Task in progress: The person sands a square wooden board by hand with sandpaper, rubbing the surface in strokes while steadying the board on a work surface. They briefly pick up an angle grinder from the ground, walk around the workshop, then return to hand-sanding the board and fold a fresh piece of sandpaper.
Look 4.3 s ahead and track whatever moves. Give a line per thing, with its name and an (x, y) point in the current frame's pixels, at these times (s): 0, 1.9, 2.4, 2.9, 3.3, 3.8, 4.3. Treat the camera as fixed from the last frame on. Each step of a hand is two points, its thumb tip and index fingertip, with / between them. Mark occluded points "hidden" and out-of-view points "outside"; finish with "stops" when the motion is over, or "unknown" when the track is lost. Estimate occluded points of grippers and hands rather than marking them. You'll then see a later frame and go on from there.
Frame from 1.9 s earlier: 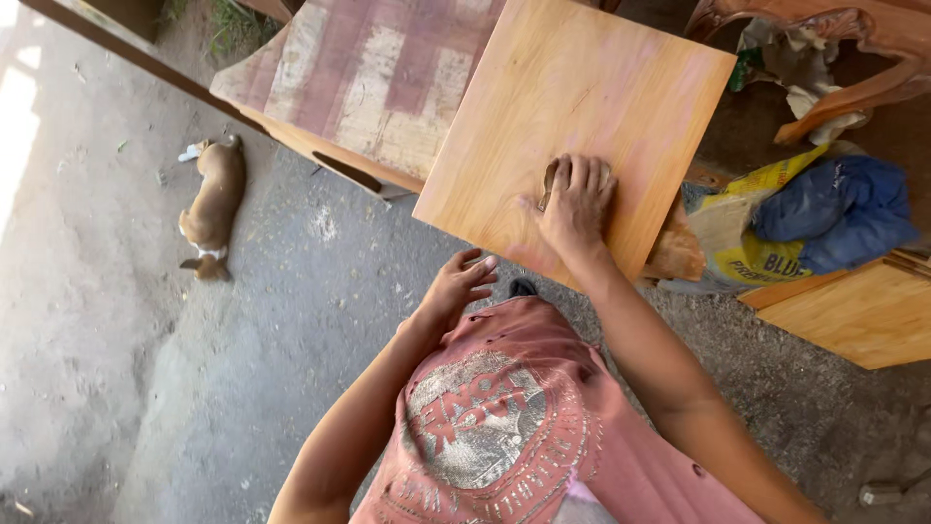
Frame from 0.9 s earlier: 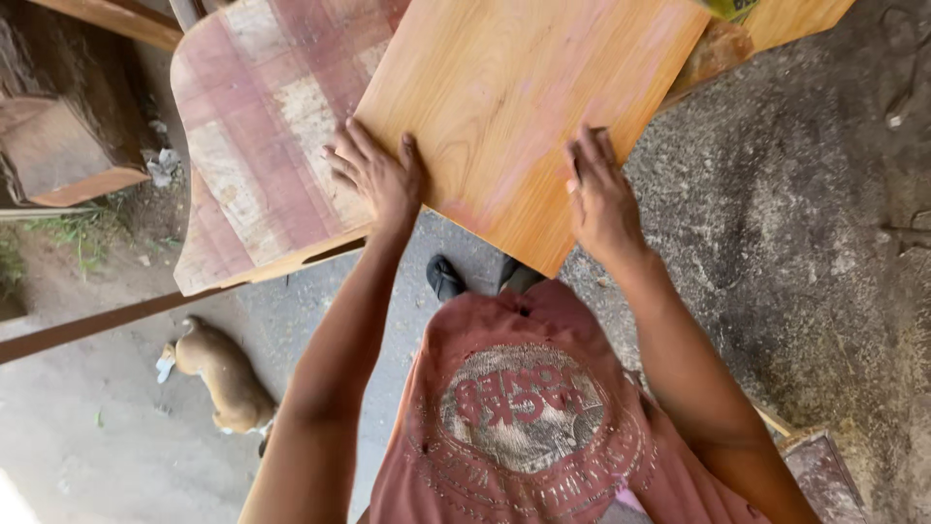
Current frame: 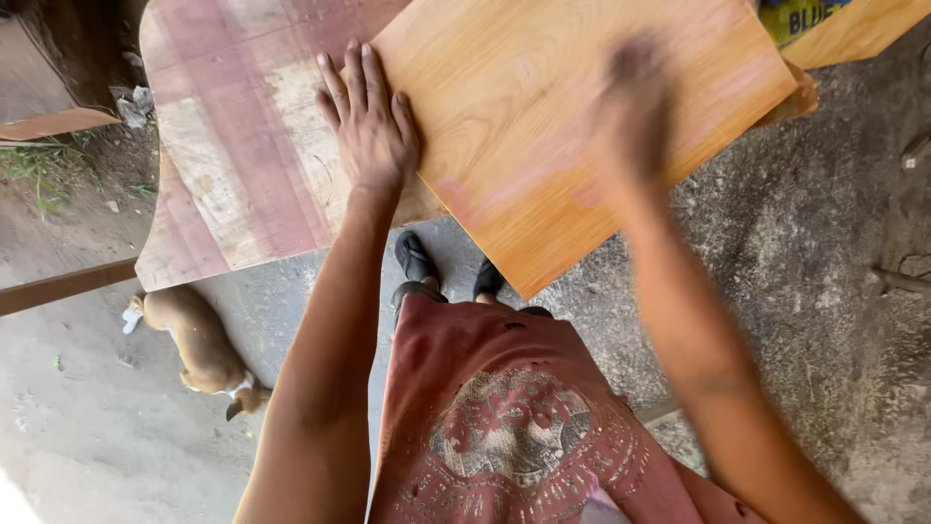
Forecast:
square wooden board: (570, 99) (575, 93) (577, 91) (585, 104) (565, 96) (524, 148) (521, 149)
small piece of sandpaper: hidden (456, 161) (539, 95) (446, 189) (475, 188) (542, 183) (545, 174)
left hand: (398, 94)/(362, 44) (394, 86)/(379, 69) (399, 90)/(377, 68) (397, 92)/(378, 74) (410, 90)/(379, 40) (419, 86)/(387, 32) (421, 86)/(389, 29)
right hand: (588, 99)/(601, 62) (475, 208)/(450, 189) (507, 157)/(485, 135) (478, 206)/(461, 174) (467, 225)/(460, 198) (499, 204)/(500, 186) (491, 216)/(487, 191)

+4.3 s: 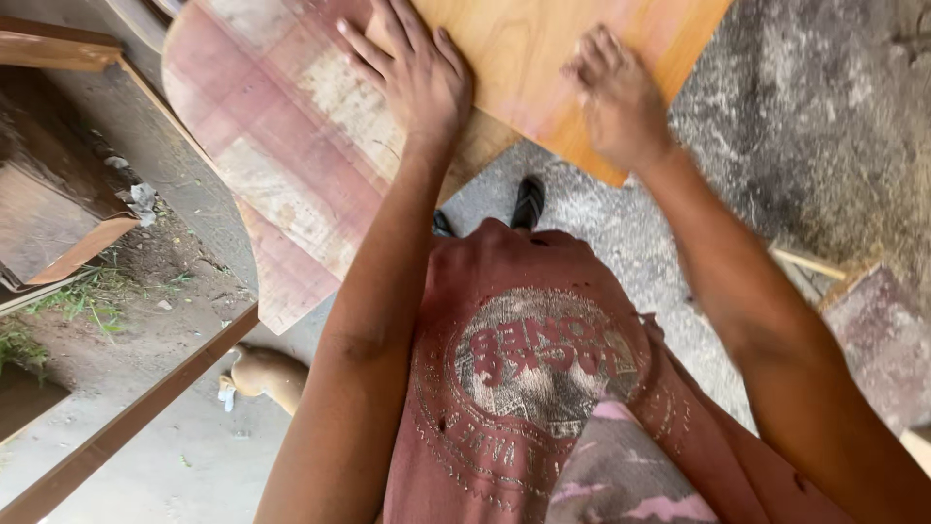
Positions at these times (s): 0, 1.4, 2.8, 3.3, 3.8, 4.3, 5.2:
square wooden board: (567, 36) (565, 28) outside outside outside outside outside
small piece of sandpaper: (594, 55) hidden (620, 27) (561, 69) (522, 81) (549, 71) (602, 51)
left hand: (436, 28)/outside (435, 11)/outside (438, 8)/outside (437, 1)/outside outside outside outside
right hand: (554, 123)/(539, 102) (560, 108)/(544, 87) (569, 104)/(555, 85) (550, 98)/(527, 85) (518, 95)/(498, 68) (571, 0)/outside (559, 84)/(563, 37)

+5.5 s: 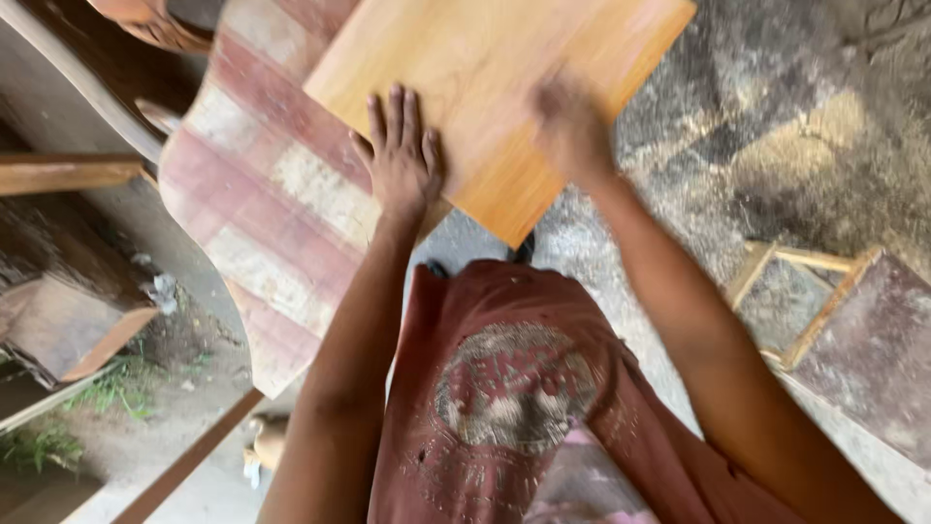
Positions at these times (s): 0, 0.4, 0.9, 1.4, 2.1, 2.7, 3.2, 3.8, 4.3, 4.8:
left hand: (434, 122)/(409, 77) (429, 132)/(409, 87) (420, 136)/(399, 91) (419, 143)/(394, 101) (424, 141)/(395, 97) (427, 143)/(399, 99) (427, 143)/(397, 98) (424, 142)/(398, 97) (416, 143)/(395, 97) (417, 138)/(395, 91)
right hand: (522, 125)/(518, 93) (520, 155)/(512, 123) (543, 75)/(533, 36) (566, 29)/outside (534, 21)/outside outside (490, 18)/outside (472, 2)/outside (493, 121)/(499, 99) (548, 94)/(543, 63)

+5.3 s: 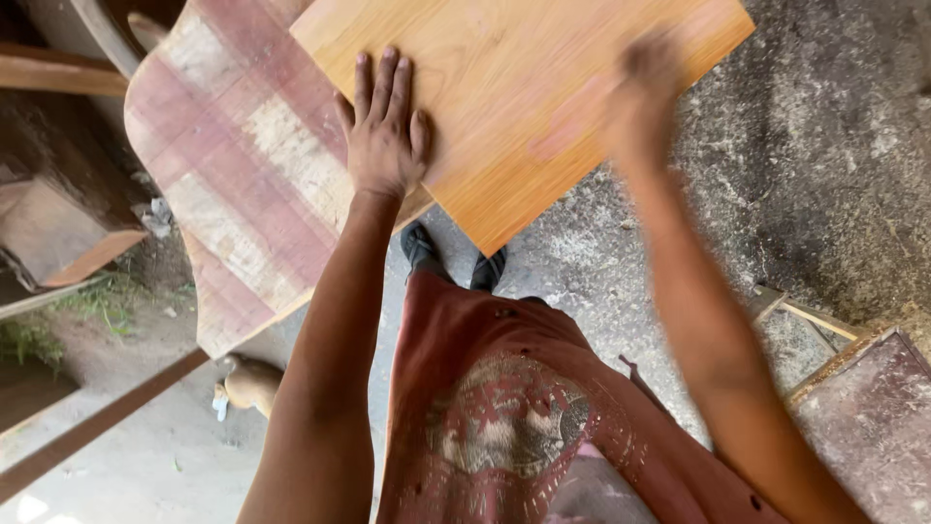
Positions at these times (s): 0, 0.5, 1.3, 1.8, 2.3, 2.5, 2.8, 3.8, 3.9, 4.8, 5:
small piece of sandpaper: hidden (514, 153) (533, 160) (548, 144) (564, 126) (569, 121) hidden hidden hidden hidden hidden
left hand: (421, 107)/(404, 51) (420, 110)/(403, 56) (420, 109)/(401, 54) (421, 112)/(400, 56) (419, 114)/(396, 59) (420, 112)/(397, 56) (420, 118)/(399, 61) (418, 117)/(397, 61) (418, 115)/(398, 60) (419, 102)/(404, 46) (414, 81)/(404, 29)
right hand: (623, 62)/(636, 32) (518, 168)/(528, 125) (524, 194)/(520, 161) (593, 128)/(585, 130) (672, 55)/(682, 25) (580, 118)/(583, 81) (602, 80)/(616, 40) (677, 59)/(683, 27) (616, 114)/(604, 96) (491, 143)/(496, 110) (499, 236)/(484, 204)

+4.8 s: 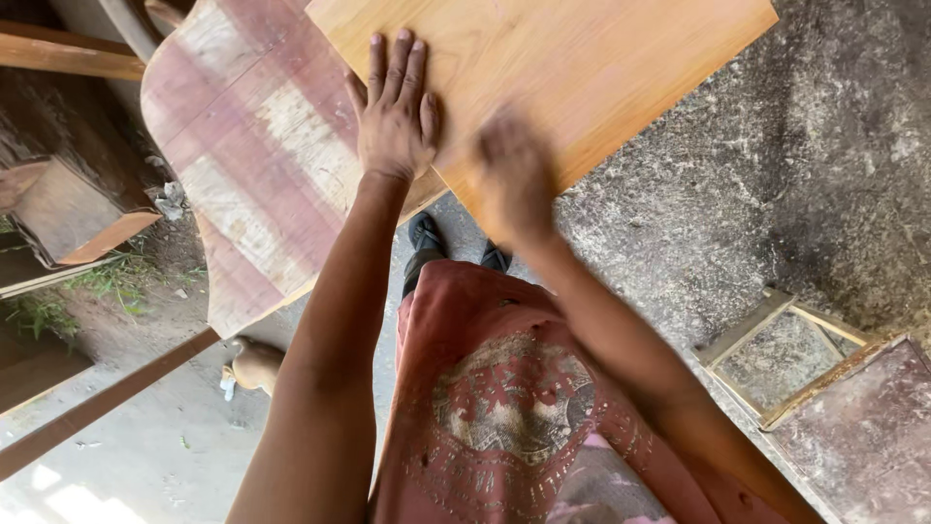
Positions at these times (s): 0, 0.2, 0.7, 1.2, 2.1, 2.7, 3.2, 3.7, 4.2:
square wooden board: (535, 51) (538, 36) (527, 50) (524, 50) (511, 94) (502, 95) (501, 71) stops
small piece of sandpaper: hidden hidden (560, 211) hidden hidden (580, 169) (563, 198) (541, 146) (511, 185)
left hand: (435, 90)/(420, 33) (430, 70)/(421, 15) (409, 80)/(337, 38) (515, 79)/(496, 4) (502, 82)/(478, 25) (490, 64)/(460, 34) (495, 59)/outside (493, 57)/(461, 4) (499, 56)/outside
right hand: (506, 134)/(513, 101) (512, 228)/(498, 196) (543, 236)/(551, 202) (523, 163)/(550, 121) (513, 211)/(537, 178) (529, 213)/(555, 184) (521, 206)/(533, 172) (500, 192)/(509, 156) (470, 208)/(473, 172)

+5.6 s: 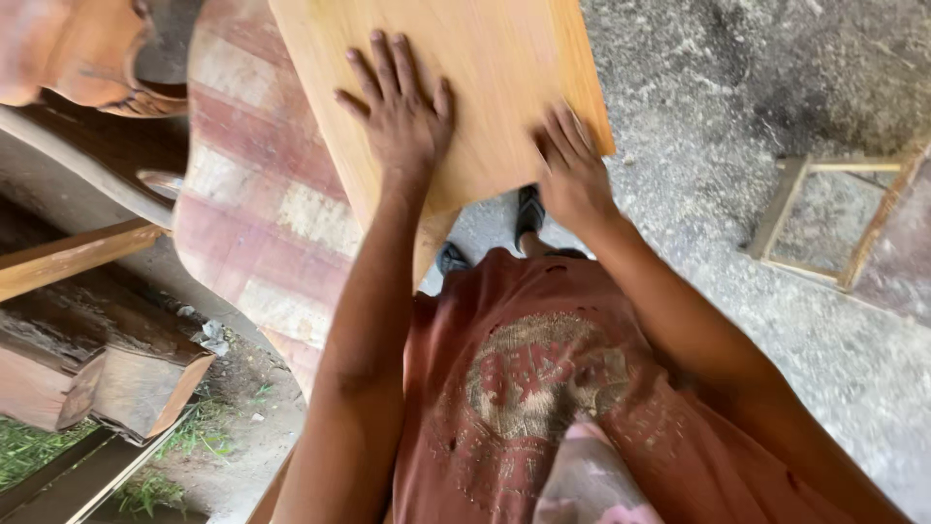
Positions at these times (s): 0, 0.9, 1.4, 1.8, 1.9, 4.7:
square wooden board: (436, 61) (433, 42) (431, 50) (439, 51) (436, 49) (441, 34)
small piece of sandpaper: (561, 122) (582, 145) hidden hidden hidden hidden
left hand: (442, 75)/(392, 30) (443, 80)/(393, 34) (439, 92)/(387, 48) (408, 94)/(347, 69) (408, 96)/(345, 73) (355, 106)/(291, 112)
right hand: (533, 146)/(528, 111) (552, 150)/(547, 123) unknown

